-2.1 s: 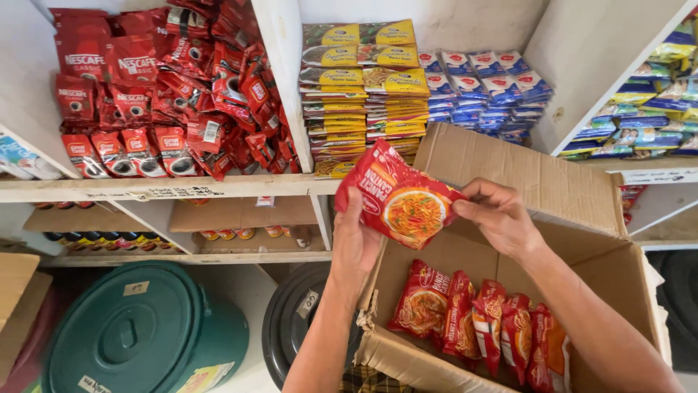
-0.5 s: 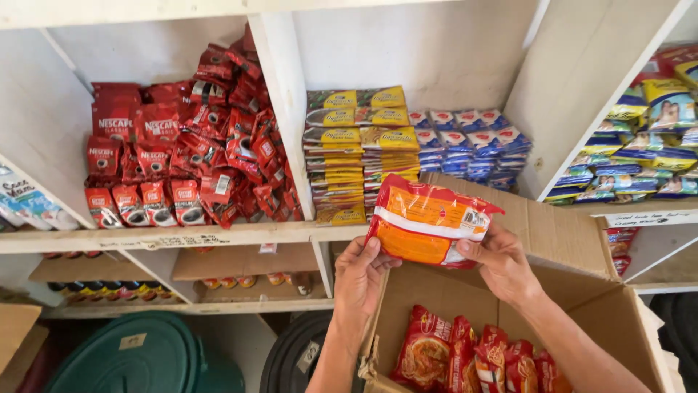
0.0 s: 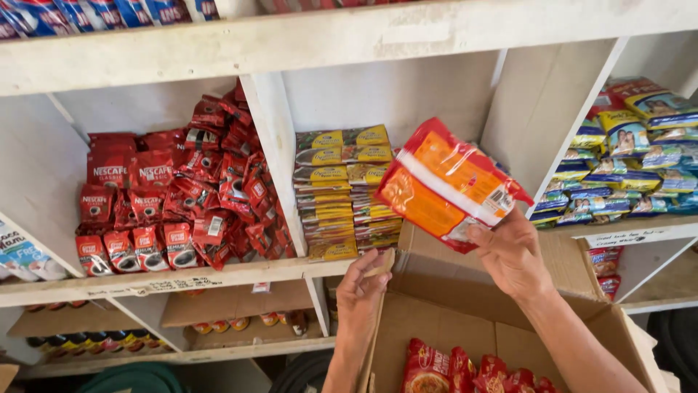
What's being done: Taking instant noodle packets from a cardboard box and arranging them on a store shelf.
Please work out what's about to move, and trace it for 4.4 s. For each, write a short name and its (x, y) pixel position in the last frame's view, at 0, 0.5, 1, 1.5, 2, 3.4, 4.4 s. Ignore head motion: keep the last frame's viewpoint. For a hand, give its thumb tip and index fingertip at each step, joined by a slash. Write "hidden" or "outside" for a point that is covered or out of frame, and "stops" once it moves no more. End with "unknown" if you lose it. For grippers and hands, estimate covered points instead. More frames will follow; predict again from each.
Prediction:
red Pancit Canton noodle packet: (449, 186) (506, 60) outside outside outside outside outside
left hand: (384, 277)/(376, 256) (322, 241)/(294, 224) (287, 219)/(272, 210) (284, 220)/(268, 209) stops
right hand: (474, 231)/(483, 186) (509, 131)/(545, 89) (476, 49)/(507, 12) outside outside outside outside

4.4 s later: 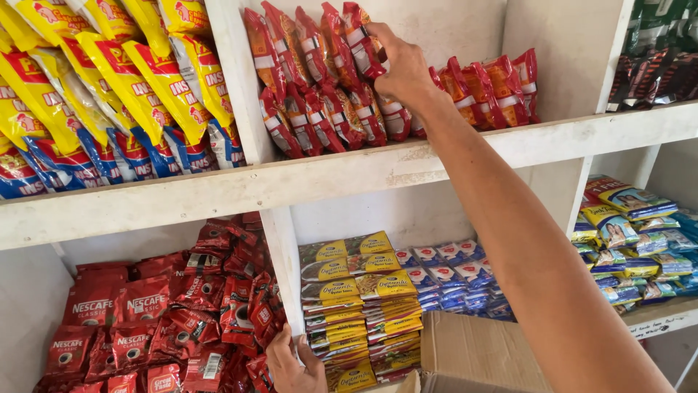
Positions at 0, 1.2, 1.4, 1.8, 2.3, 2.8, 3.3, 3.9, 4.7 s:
red Pancit Canton noodle packet: (362, 44) (368, 72) hidden hidden hidden hidden hidden hidden hidden
left hand: (299, 340)/(284, 328) (300, 337)/(287, 327) (303, 333)/(291, 323) (365, 359)/(358, 365) outside outside outside outside outside

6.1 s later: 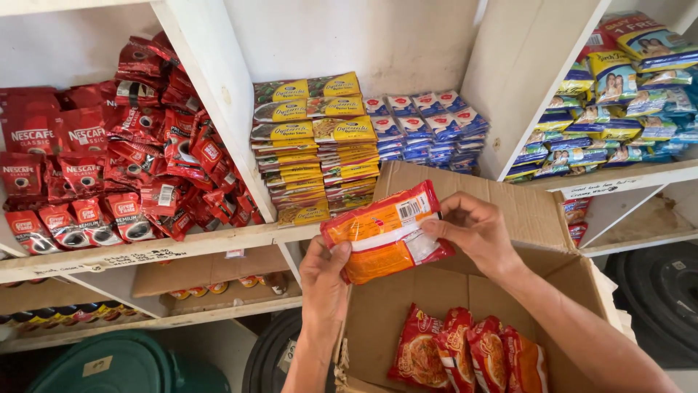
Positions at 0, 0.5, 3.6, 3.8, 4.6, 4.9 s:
red Pancit Canton noodle packet: (385, 233) (395, 241) outside outside hidden hidden
right hand: (430, 225)/(431, 214) (419, 257)/(410, 227) outside outside (404, 136)/(410, 118) (421, 263)/(415, 247)

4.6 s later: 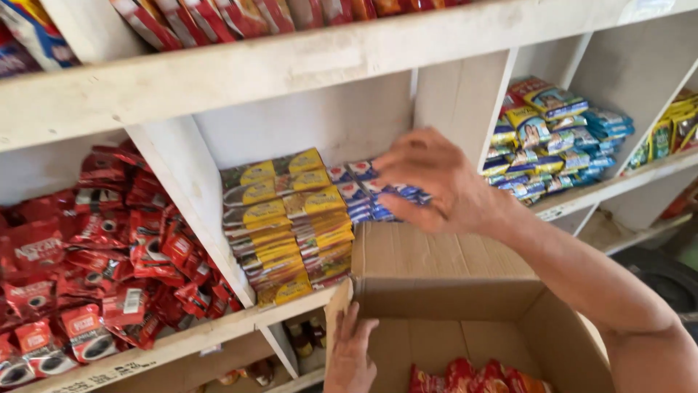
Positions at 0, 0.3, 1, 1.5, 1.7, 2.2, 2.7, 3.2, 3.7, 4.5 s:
red Pancit Canton noodle packet: (425, 381) (425, 381) outside (423, 392) (410, 382) (421, 324) (412, 321) (392, 301) (393, 304) (396, 293)
left hand: (360, 356)/(375, 324) (362, 359)/(375, 319) (374, 337)/(372, 319) (380, 333)/(372, 311) (410, 350)/(387, 302) (404, 353)/(395, 320) (400, 344)/(390, 311) (373, 322)/(370, 294) (361, 308)/(382, 285) (360, 337)/(368, 287)
right hand: (383, 198)/(385, 182) (418, 313)/(408, 298) outside/(407, 370) (423, 392)/(413, 380) (422, 360)/(413, 350) (435, 321)/(420, 285) (448, 295)/(438, 286) (442, 260)/(435, 246) (422, 291)/(405, 259) (426, 268)/(430, 261)

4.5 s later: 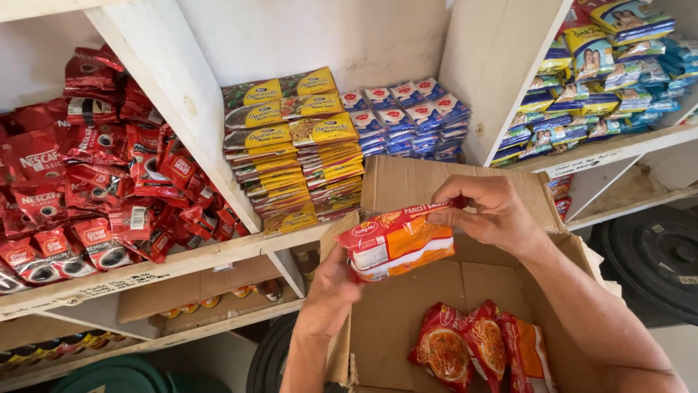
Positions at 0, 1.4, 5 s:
red Pancit Canton noodle packet: (397, 241) (366, 253) hidden
red Pancit Canton noodle packet: (442, 348) (442, 348) (372, 276)
left hand: (354, 281)/(369, 232) (361, 275)/(340, 241) unknown
right hand: (433, 217)/(439, 211) (381, 257)/(372, 233) (384, 275)/(379, 254)

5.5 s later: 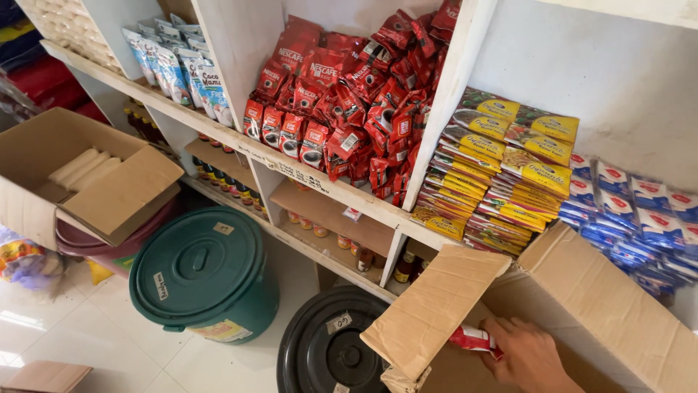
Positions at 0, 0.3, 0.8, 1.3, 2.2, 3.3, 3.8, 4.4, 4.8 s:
red Pancit Canton noodle packet: (473, 340) (478, 349) (500, 332) (523, 302) (542, 308) (573, 314) (574, 316) (566, 310) (545, 311)
right hand: (486, 354)/(483, 323) (495, 359)/(490, 328) (517, 330)/(509, 311) (585, 310)/(576, 293) (565, 326)/(580, 294) (574, 334)/(606, 310) (572, 336)/(603, 312) (565, 336)/(597, 309) (556, 329)/(577, 303)

